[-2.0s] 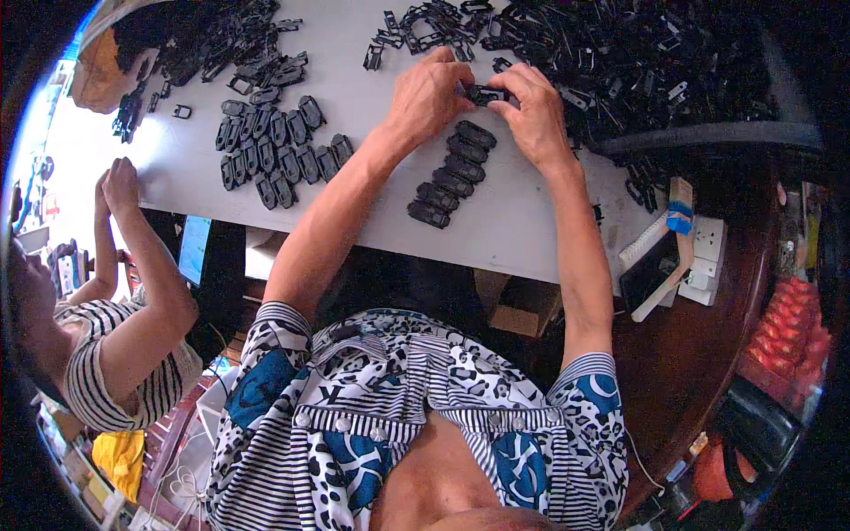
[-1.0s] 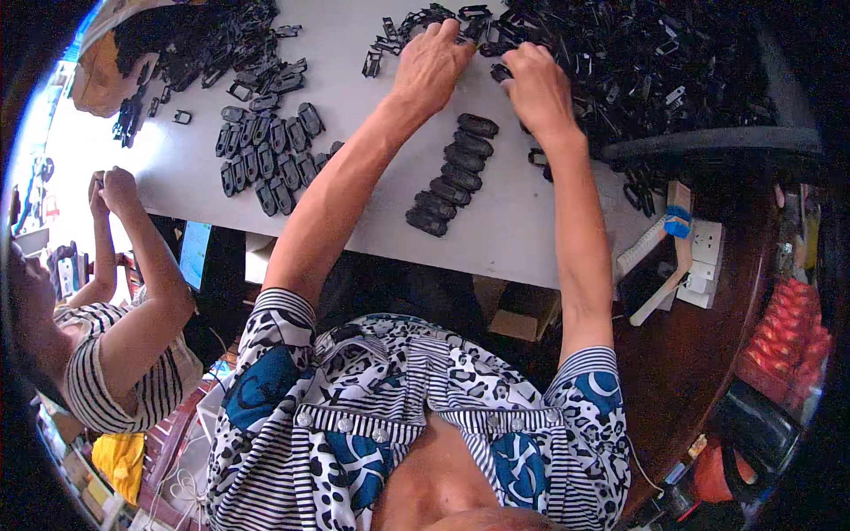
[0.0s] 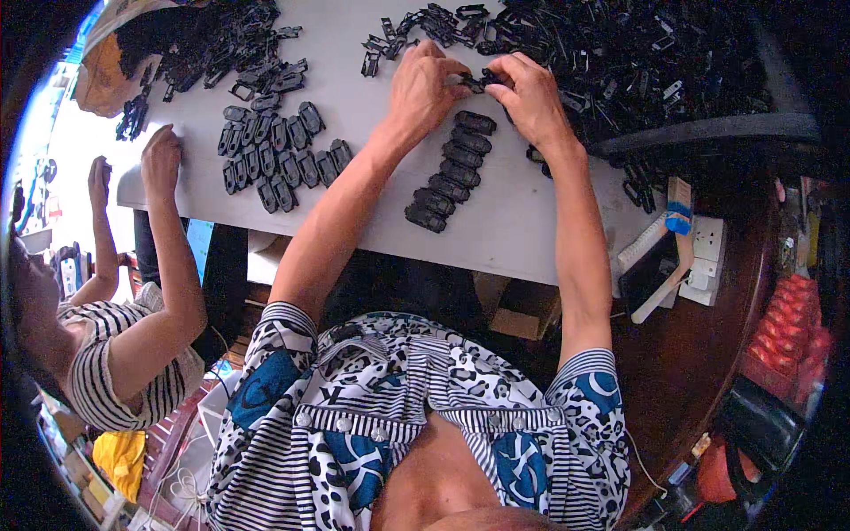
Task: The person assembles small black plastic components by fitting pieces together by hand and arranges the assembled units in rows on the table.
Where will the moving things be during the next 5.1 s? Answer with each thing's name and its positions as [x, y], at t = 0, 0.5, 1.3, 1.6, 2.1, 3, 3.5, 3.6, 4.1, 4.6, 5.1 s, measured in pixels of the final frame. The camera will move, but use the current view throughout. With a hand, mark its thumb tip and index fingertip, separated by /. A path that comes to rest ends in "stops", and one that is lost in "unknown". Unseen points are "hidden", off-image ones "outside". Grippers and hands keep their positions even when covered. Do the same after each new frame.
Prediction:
black oval buckle shell: [494, 78] [472, 82] [479, 110] stops
black oval buckle shell: hidden hidden [514, 115] [513, 106] [513, 73] [519, 69] [501, 68] [505, 66] [493, 77] [477, 78] [469, 78]
black slotted buckle insert: [371, 62] [371, 62] hidden hidden [439, 69] [470, 60] [471, 73] [469, 74] [458, 79] [467, 77] hidden
left hand: [465, 92]/[465, 70] [457, 91]/[458, 66] [382, 55]/[379, 41] [367, 62]/[366, 54] [448, 56]/[449, 51] [466, 69]/[469, 56] [465, 82]/[468, 65] [454, 78]/[459, 62] [447, 78]/[451, 61] [459, 83]/[462, 65] [458, 85]/[463, 66]
right hand: [491, 85]/[492, 67] [483, 87]/[479, 74] [497, 89]/[498, 81] [515, 99]/[517, 91] [516, 66]/[512, 49] [510, 78]/[518, 56] [493, 79]/[498, 59] [499, 73]/[506, 54] [508, 72]/[490, 64] [482, 81]/[485, 69] [480, 82]/[482, 73]

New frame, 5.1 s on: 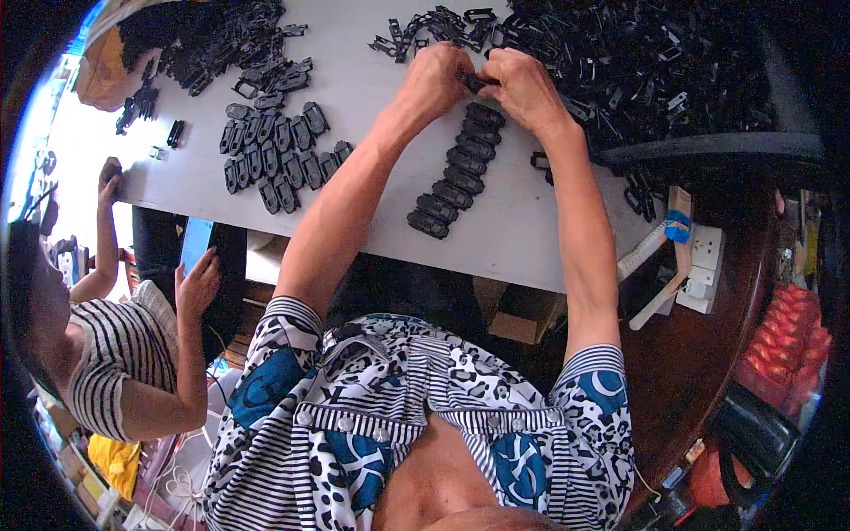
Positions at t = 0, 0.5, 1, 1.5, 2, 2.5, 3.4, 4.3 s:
black oval assembled buckle: [437, 208] [437, 208] [387, 210] [339, 213] [296, 217] hidden hidden hidden
black oval assembled buckle: [453, 195] [453, 195] [438, 204] [377, 215] [314, 205] [275, 193] [233, 167] hidden
black oval assembled buckle: [464, 179] [464, 179] [452, 193] [392, 207] [331, 202] [292, 189] [249, 166] hidden
black oval assembled buckle: [467, 162] [467, 162] [462, 179] [405, 198] [346, 197] [307, 184] [262, 161] hidden
black oval assembled buckle: [475, 147] [475, 147] [468, 161] [415, 181] [362, 186] [322, 172] [277, 151] hidden
black oval assembled buckle: [481, 131] [481, 131] [475, 146] [428, 169] [377, 177] [335, 163] [291, 143] hidden
black oval buckle shell: [485, 115] [485, 115] [478, 129] [437, 153] [387, 160] hidden hidden hidden
black oval buckle shell: [475, 82] [492, 89] [483, 116] [443, 140] hidden hidden hidden hidden
left hand: [464, 89]/[470, 70] [459, 90]/[462, 75] [425, 243]/[450, 210] [363, 253]/[381, 224] [317, 240]/[315, 214] [274, 218]/[272, 193] [230, 192]/[222, 166] [397, 119]/[414, 91]
right hand: [486, 87]/[488, 78] [493, 96]/[498, 83] [481, 130]/[479, 93] [435, 159]/[454, 123] [383, 167]/[414, 135] [341, 157]/[374, 129] [300, 126]/[334, 93] [516, 69]/[508, 52]

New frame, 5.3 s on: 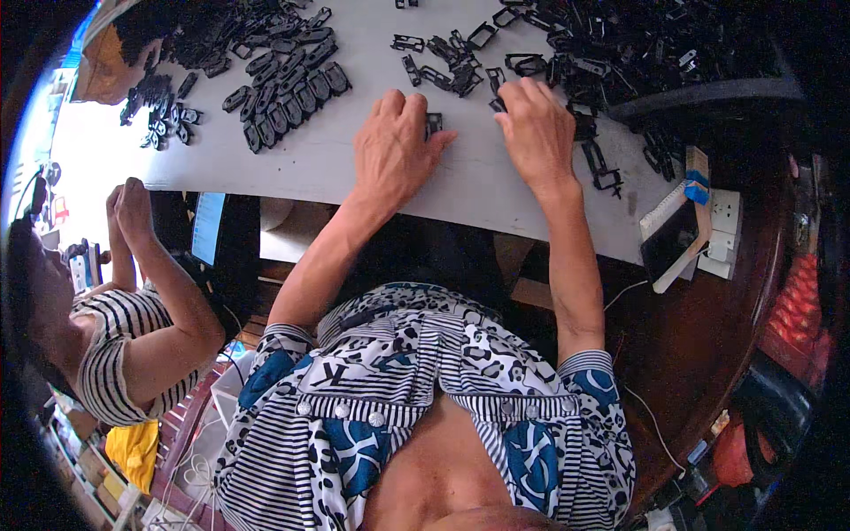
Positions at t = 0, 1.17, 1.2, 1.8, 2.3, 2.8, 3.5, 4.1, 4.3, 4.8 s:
black slotted buckle insert: [433, 126] [450, 146] [450, 147] [461, 154] [452, 156] hidden hidden hidden hidden hidden
black oval buckle shell: hidden [520, 159] [520, 161] [485, 164] [452, 161] [467, 163] stops
black slotted buckle insert: hidden [494, 114] [494, 114] [494, 114] [494, 114] [494, 114] [485, 125] [483, 127] stops
black oval buckle shell: hidden hidden hidden hidden hidden hidden [547, 111] [521, 146] [520, 144] [495, 123]
left hand: [437, 129]/[422, 109] [436, 160]/[443, 133] [434, 161]/[441, 133] [449, 169]/[450, 138] [452, 169]/[454, 138] [441, 138]/[452, 113] [472, 133]/[482, 109] [471, 134]/[479, 110] stops
right hand: [497, 114]/[505, 101] [517, 161]/[526, 133] [520, 164]/[531, 138] [489, 167]/[494, 139] [471, 174]/[473, 150] [507, 156]/[509, 134] [539, 118]/[544, 101] [529, 160]/[522, 127] [533, 160]/[527, 130] [500, 140]/[500, 114]

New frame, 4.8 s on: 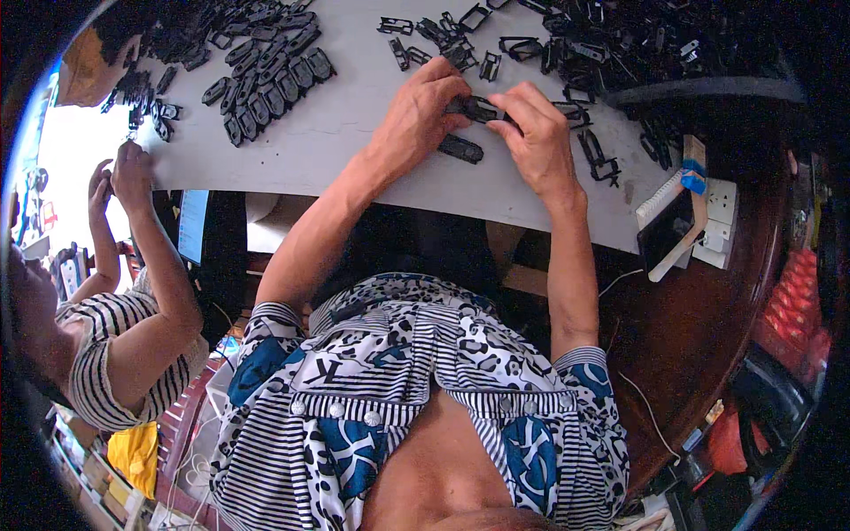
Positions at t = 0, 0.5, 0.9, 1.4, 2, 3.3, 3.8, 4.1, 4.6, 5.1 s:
black oval buckle shell: [489, 109] [474, 106] [470, 135] stops
black slotted buckle insert: [490, 66] [490, 66] [490, 66] [510, 75] [495, 96] hidden hidden hidden hidden hidden
black oval buckle shell: hidden hidden hidden [573, 107] [552, 104] [479, 124] stops
black oval buckle shell: hidden hidden [519, 47] [519, 47] [519, 47] [519, 47] [518, 46] [526, 77] [532, 106] [533, 98]
black slotted buckle insert: hidden hidden hidden hidden hidden hidden [460, 44] [452, 33] [428, 7] [496, 80]
left hand: [463, 123]/[465, 95] [463, 122]/[466, 94] [468, 83]/[468, 64] [499, 77]/[504, 65] [483, 100]/[499, 87] [460, 48]/[468, 40] [451, 66]/[459, 53] [451, 45]/[448, 36] outside/[418, 6] [491, 68]/[497, 70]
right hand: [492, 125]/[493, 99] [489, 126]/[493, 114] [513, 133]/[513, 111] [561, 110]/[568, 98] [557, 102]/[532, 95] [522, 95]/[521, 73] [522, 38]/[519, 29] [538, 73]/[535, 64] [536, 116]/[540, 97] [525, 111]/[538, 88]

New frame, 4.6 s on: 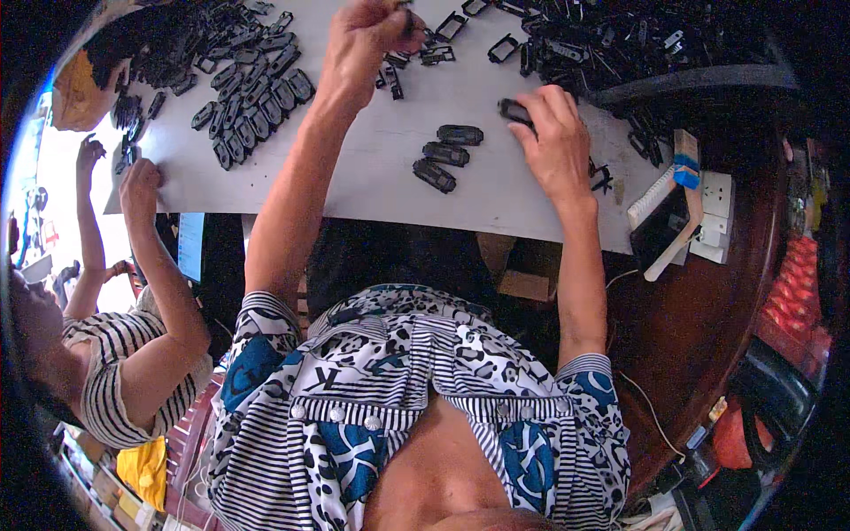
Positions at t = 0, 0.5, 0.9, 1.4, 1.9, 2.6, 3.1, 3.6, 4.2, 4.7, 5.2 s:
black oval buckle shell: [517, 113] [518, 105] [496, 94] [472, 94] [457, 118] [464, 126] stops
black slotted buckle insert: [405, 20] [479, 89] [471, 93] [464, 94] hidden hidden hidden hidden hidden hidden hidden
black oval buckle shell: [503, 49] [503, 49] [503, 49] [503, 49] [503, 49] [496, 71] [520, 96] [516, 112] [525, 121] [524, 129] [487, 96]
left hand: [393, 9]/[396, 19] [473, 77]/[480, 79] [455, 102]/[464, 72] [460, 107]/[465, 82] [389, 66]/[372, 52] [401, 77]/[389, 65] [454, 75]/[466, 64] [450, 87]/[456, 77] [463, 88]/[463, 68] [456, 101]/[465, 77] [464, 100]/[471, 79]
right hand: [521, 123]/[524, 104] [510, 119]/[522, 94] [493, 110]/[499, 83] [484, 111]/[487, 93] [483, 117]/[479, 103] [494, 81]/[493, 60] [516, 103]/[524, 83] [534, 123]/[526, 113] [535, 122]/[537, 112] [545, 125]/[528, 110] [498, 108]/[498, 91]

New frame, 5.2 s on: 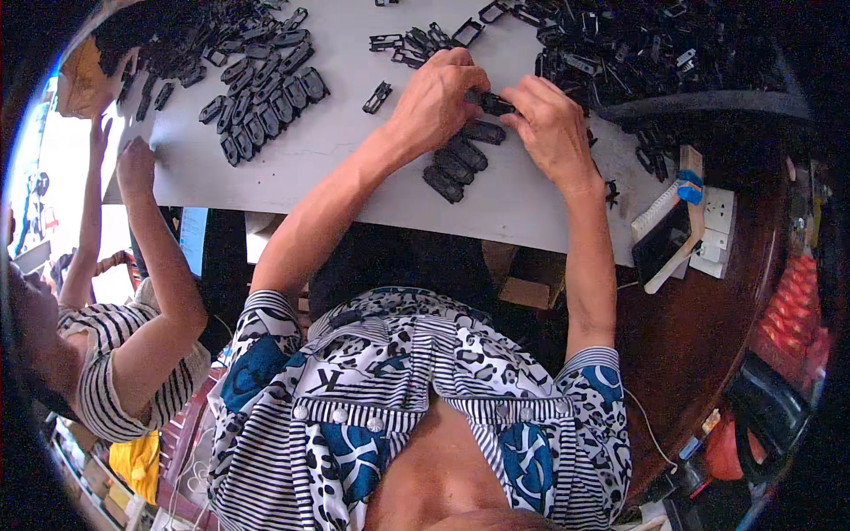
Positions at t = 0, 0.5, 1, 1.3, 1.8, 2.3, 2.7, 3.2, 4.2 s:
black oval buckle shell: [498, 104] [498, 107] [483, 131] stops
black slotted buckle insert: [379, 97] [393, 88] [406, 79] [464, 73] [497, 92] [510, 85] [504, 86] [505, 100] [502, 103]
black oval buckle shell: hidden hidden hidden [565, 138] [540, 121] [537, 84] [553, 112] [528, 103] [510, 108]
left hand: [475, 107]/[482, 86] [440, 85]/[444, 63] [405, 86]/[400, 71] [462, 83]/[463, 61] [486, 94]/[504, 83] [514, 83]/[507, 76] [484, 78]/[515, 72] [489, 101]/[506, 82] [488, 101]/[501, 81]
right hand: [508, 116]/[509, 100] [500, 117]/[509, 110] [570, 129]/[568, 122] [562, 144]/[568, 125] [548, 129]/[548, 109] [524, 95]/[536, 67] [542, 124]/[555, 99] [521, 117]/[531, 92] [517, 121]/[517, 100]

